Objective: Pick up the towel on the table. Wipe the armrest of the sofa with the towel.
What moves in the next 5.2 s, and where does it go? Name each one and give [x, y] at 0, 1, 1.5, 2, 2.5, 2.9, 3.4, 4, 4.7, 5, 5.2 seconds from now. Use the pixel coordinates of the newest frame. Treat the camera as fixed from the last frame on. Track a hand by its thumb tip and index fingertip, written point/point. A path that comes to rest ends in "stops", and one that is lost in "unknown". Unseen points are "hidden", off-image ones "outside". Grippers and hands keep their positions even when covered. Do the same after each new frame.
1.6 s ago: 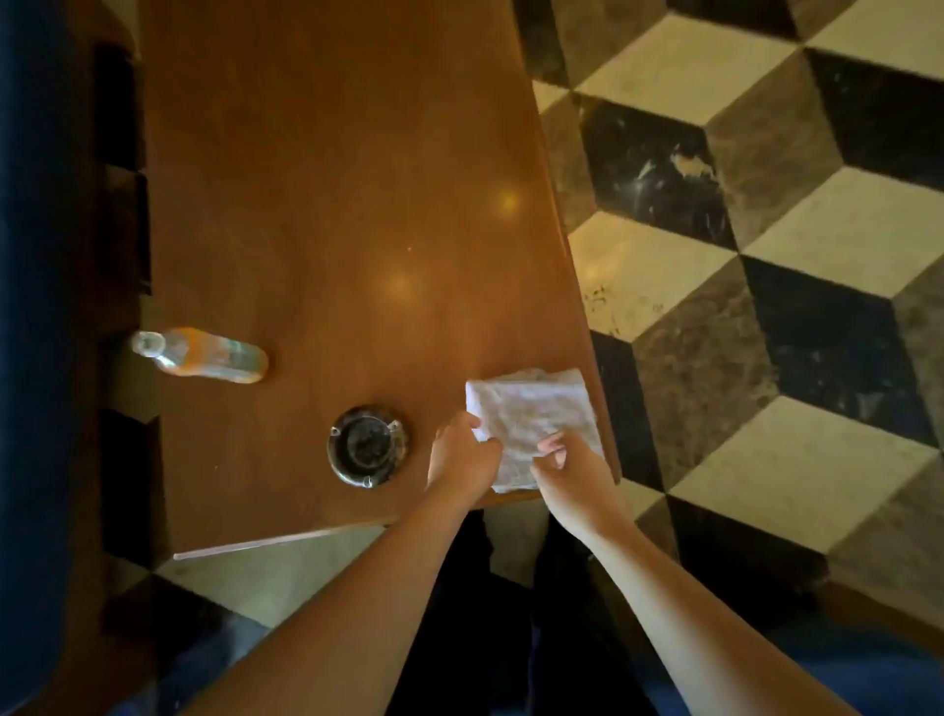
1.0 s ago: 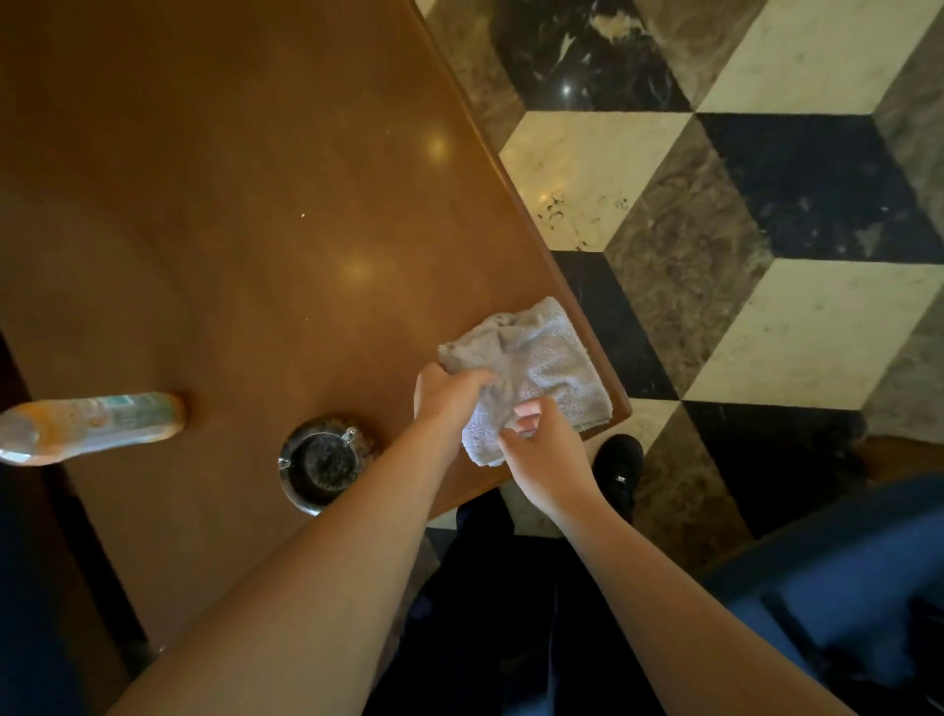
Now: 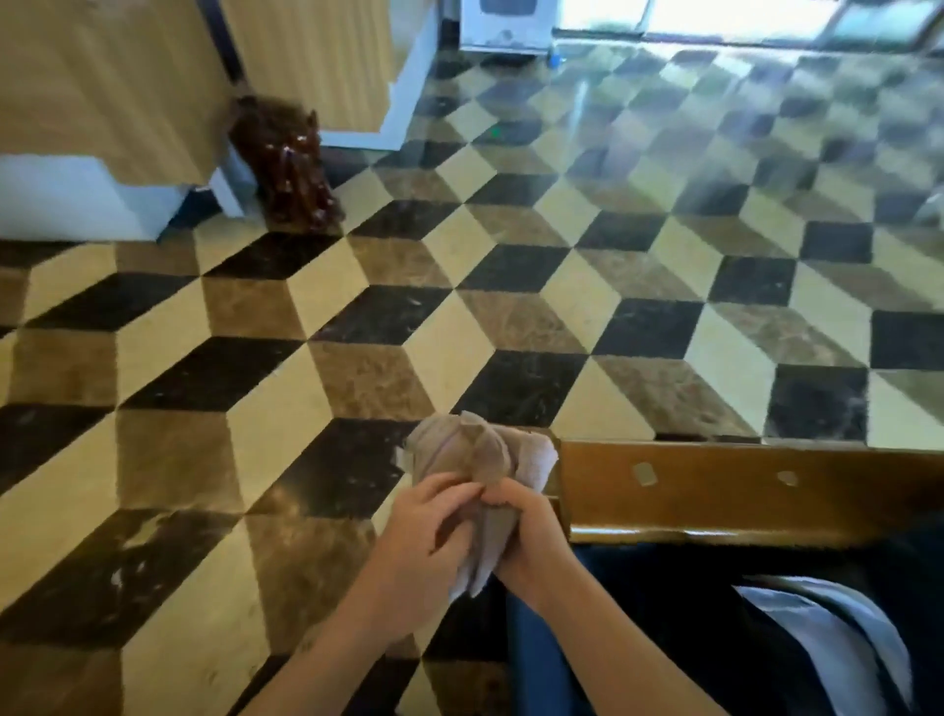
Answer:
light gray towel: [481, 484] [684, 329] [833, 373] [844, 397] [736, 391] [634, 418] [629, 466] [648, 465] [652, 485] [597, 481] [639, 462]
left hand: [474, 518]/[491, 489] [698, 316]/[697, 320] [852, 357]/[836, 368] [871, 375]/[881, 377] [801, 438]/[807, 456] [688, 447]/[720, 502] [680, 450]/[707, 505] [684, 453]/[727, 510] [681, 446]/[722, 511] [680, 447]/[720, 510] [685, 453]/[722, 510]
right hand: [467, 498]/[455, 496] [680, 317]/[677, 318] [868, 375]/[843, 382] [853, 418]/[833, 427] [733, 392]/[736, 403] [640, 425]/[628, 427] [659, 465]/[636, 483] [661, 430]/[677, 470] [673, 457]/[682, 495] [627, 474]/[606, 500] [665, 434]/[669, 469]

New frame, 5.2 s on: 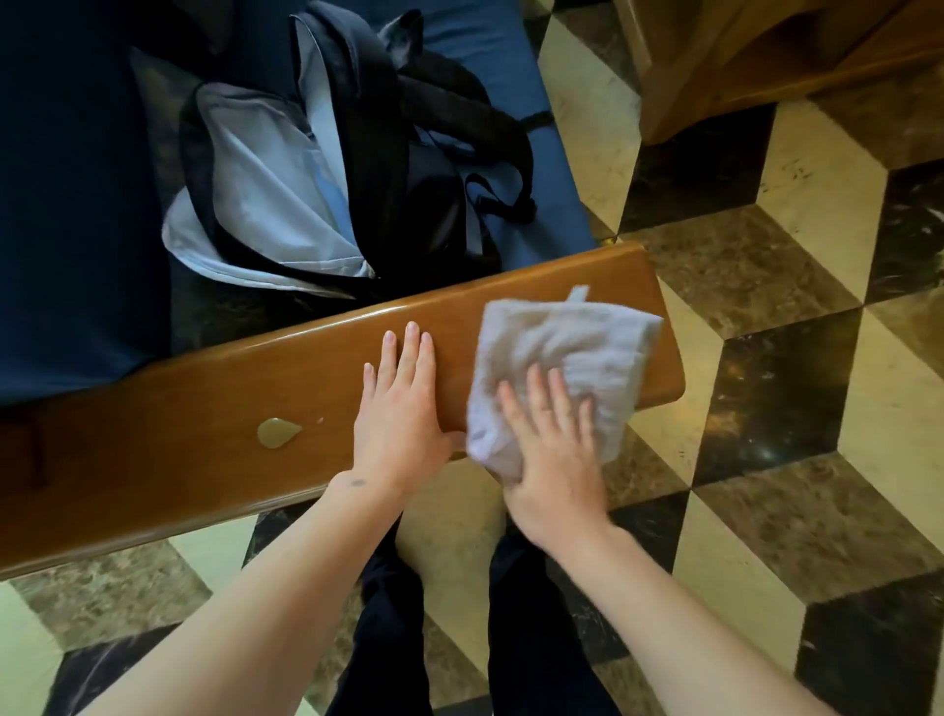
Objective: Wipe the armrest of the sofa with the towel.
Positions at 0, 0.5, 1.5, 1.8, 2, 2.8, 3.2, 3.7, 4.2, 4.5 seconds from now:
light gray towel: [558, 375] [622, 344] [519, 343] [519, 353] [477, 359] [281, 428] [430, 376] [580, 343] [320, 416] [455, 384]
left hand: [466, 428]/[418, 328] [477, 432]/[420, 328] [468, 434]/[408, 322] [363, 470]/[263, 369] [283, 502]/[175, 420] [261, 498]/[144, 430] [339, 480]/[230, 401] [345, 479]/[215, 410] [321, 474]/[213, 416] [339, 488]/[229, 409]
right hand: [503, 458]/[507, 374] [555, 404]/[591, 341] [521, 414]/[530, 328] [466, 425]/[489, 349] [417, 423]/[441, 348] [314, 504]/[262, 468] [447, 448]/[418, 388] [504, 369]/[549, 323] [387, 476]/[313, 449] [528, 441]/[454, 409]

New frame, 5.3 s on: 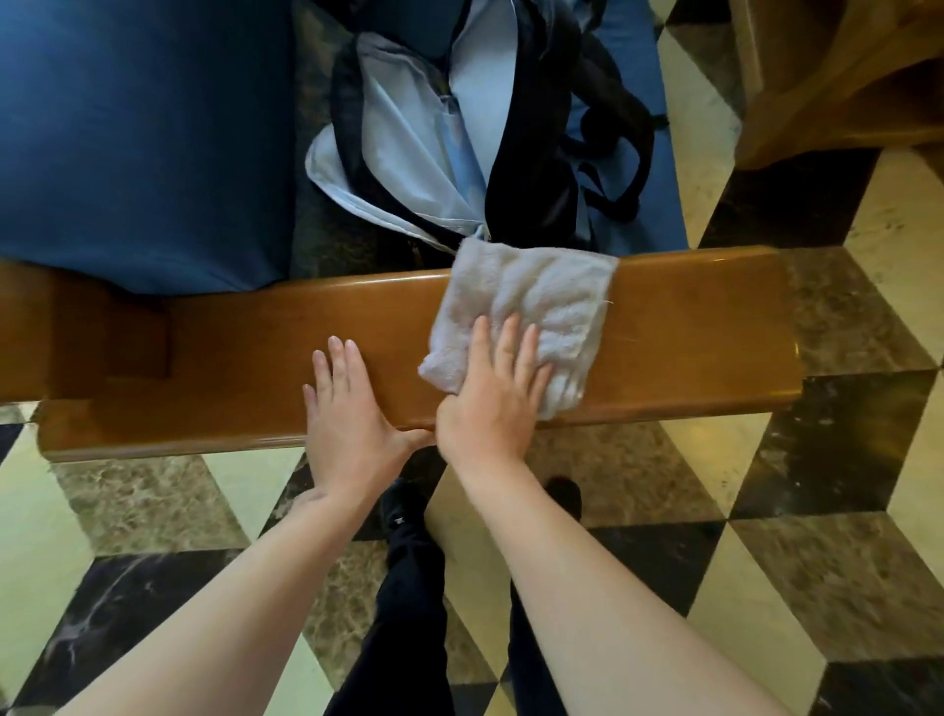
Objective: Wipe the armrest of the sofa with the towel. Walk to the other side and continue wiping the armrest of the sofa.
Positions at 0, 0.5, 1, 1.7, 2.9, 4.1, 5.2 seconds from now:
light gray towel: [524, 323] [508, 371] [701, 345] [458, 362] [552, 347] [231, 412] outside
left hand: [442, 421]/[342, 338] [402, 431]/[332, 351] [405, 433]/[339, 352] [381, 432]/[331, 354] [250, 457]/[198, 396] [116, 507]/[116, 441] outside
right hand: [465, 383]/[495, 307] [569, 434]/[512, 387] [626, 387]/[680, 347] [504, 423]/[463, 386] [483, 409]/[488, 336] [187, 498]/[168, 418] outside

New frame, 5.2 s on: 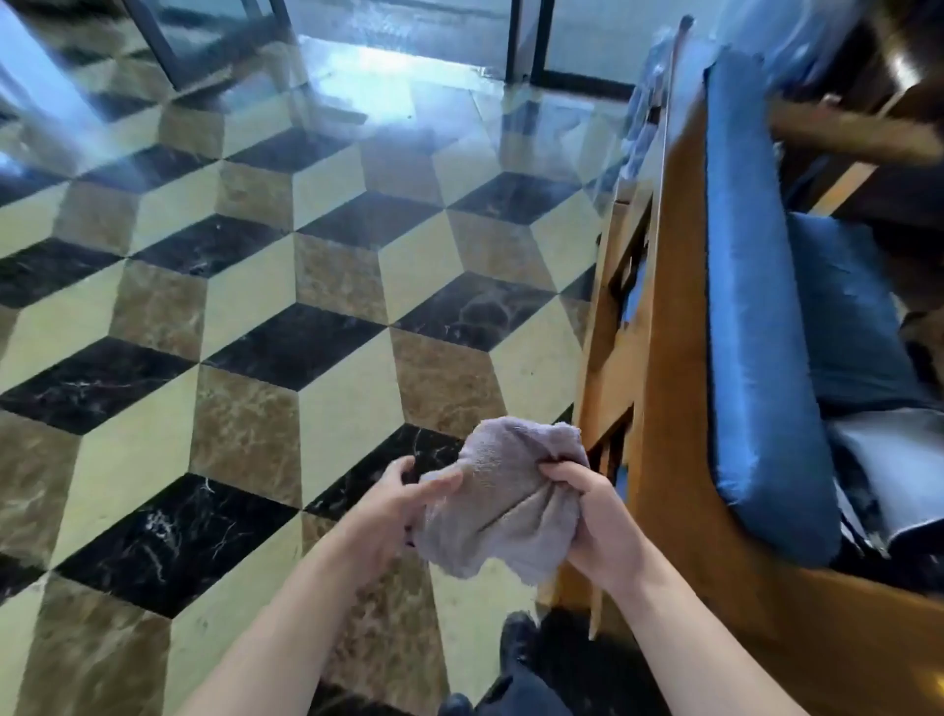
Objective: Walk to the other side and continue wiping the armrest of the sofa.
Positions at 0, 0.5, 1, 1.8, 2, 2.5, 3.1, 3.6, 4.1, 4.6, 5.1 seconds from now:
light gray towel: [503, 496] [536, 175] [593, 26] outside outside outside [771, 9] [802, 33] [815, 54] [777, 101] [843, 115]
left hand: [461, 472]/[421, 457] [523, 154]/[517, 162] [590, 4]/[591, 31] outside outside outside outside/[795, 19] [824, 26]/[824, 43] [873, 83]/[869, 100] [849, 110]/[893, 132] [853, 109]/[896, 129]
right hand: [542, 464]/[517, 462] [561, 156]/[550, 168] [656, 2]/outside outside outside outside [773, 7]/[774, 21] [805, 29]/[800, 47] [818, 45]/[809, 59] [796, 104]/[786, 117] [862, 110]/[848, 129]

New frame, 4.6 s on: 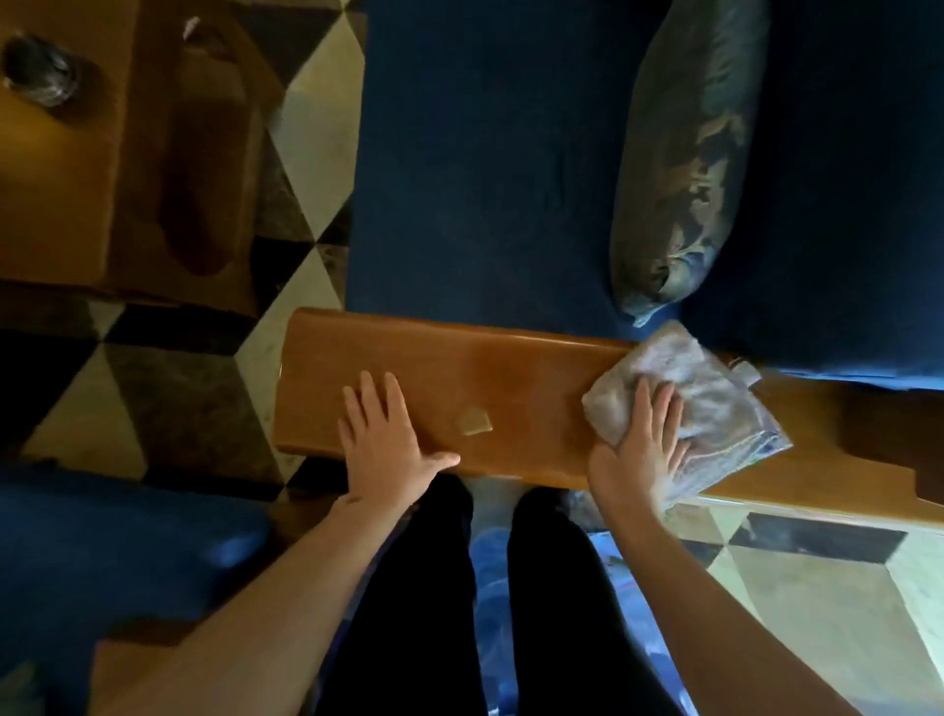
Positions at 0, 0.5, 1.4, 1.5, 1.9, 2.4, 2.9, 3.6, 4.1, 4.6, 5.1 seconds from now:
light gray towel: [683, 412] [536, 354] [456, 378] [468, 393] [714, 408] [651, 422] [344, 375] [804, 454] [567, 395] [595, 417] [373, 378]
left hand: [466, 454]/[385, 373] [454, 461]/[380, 379] [431, 463]/[353, 391] [434, 464]/[355, 392] [446, 459]/[369, 392] [412, 441]/[370, 384] [271, 409]/[256, 380] [588, 465]/[577, 407] [451, 432]/[437, 395] [341, 431]/[315, 394] [285, 391]/[264, 370]
right hand: [605, 449]/[644, 380] [488, 375]/[509, 339] [449, 451]/[419, 397] [492, 468]/[438, 434] [668, 476]/[680, 395] [566, 449]/[621, 409] [342, 449]/[313, 387] [757, 520]/[788, 456] [490, 432]/[537, 374] [537, 479]/[573, 414] [366, 457]/[342, 387]

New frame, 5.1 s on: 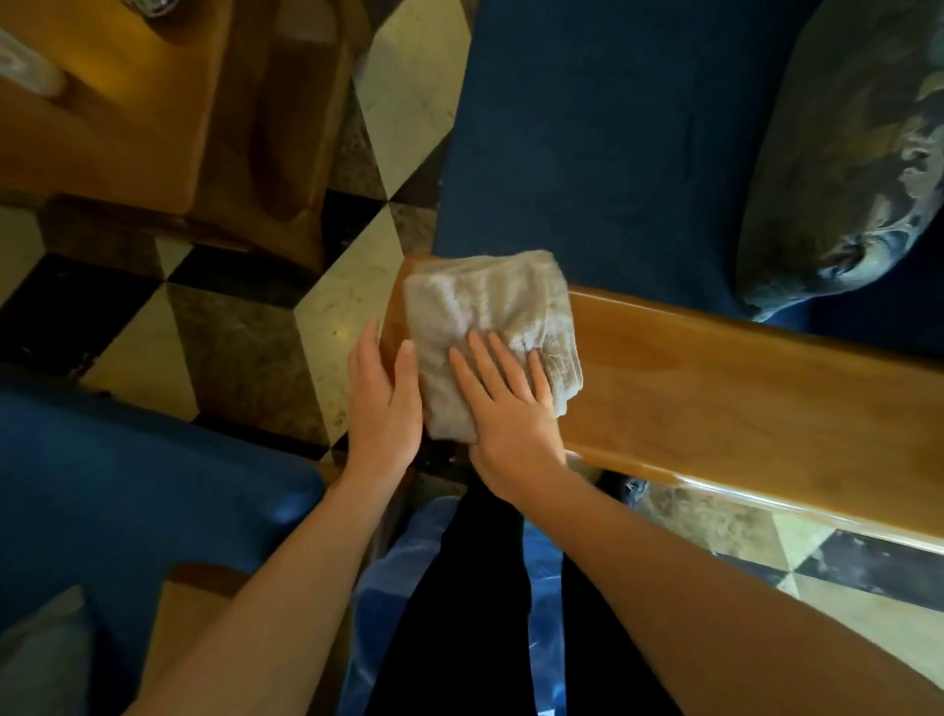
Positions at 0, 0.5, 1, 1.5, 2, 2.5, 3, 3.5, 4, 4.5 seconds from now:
light gray towel: [491, 340] [818, 432] [873, 461] [550, 356] [429, 328] [280, 465] [21, 643] outside outside outside
left hand: [406, 340]/[376, 315] [629, 426]/[610, 373] [585, 417]/[580, 366] [430, 409]/[410, 349] [332, 499]/[297, 465] [288, 689]/[242, 687] [244, 704]/[223, 709] [180, 654]/[212, 691] [133, 608]/[185, 647] outside
right hand: [471, 428]/[458, 345] [792, 520]/[809, 443] [747, 455]/[840, 434] [489, 432]/[508, 348] [439, 410]/[402, 346] [264, 477]/[284, 453] outside/[33, 623] outside outside outside

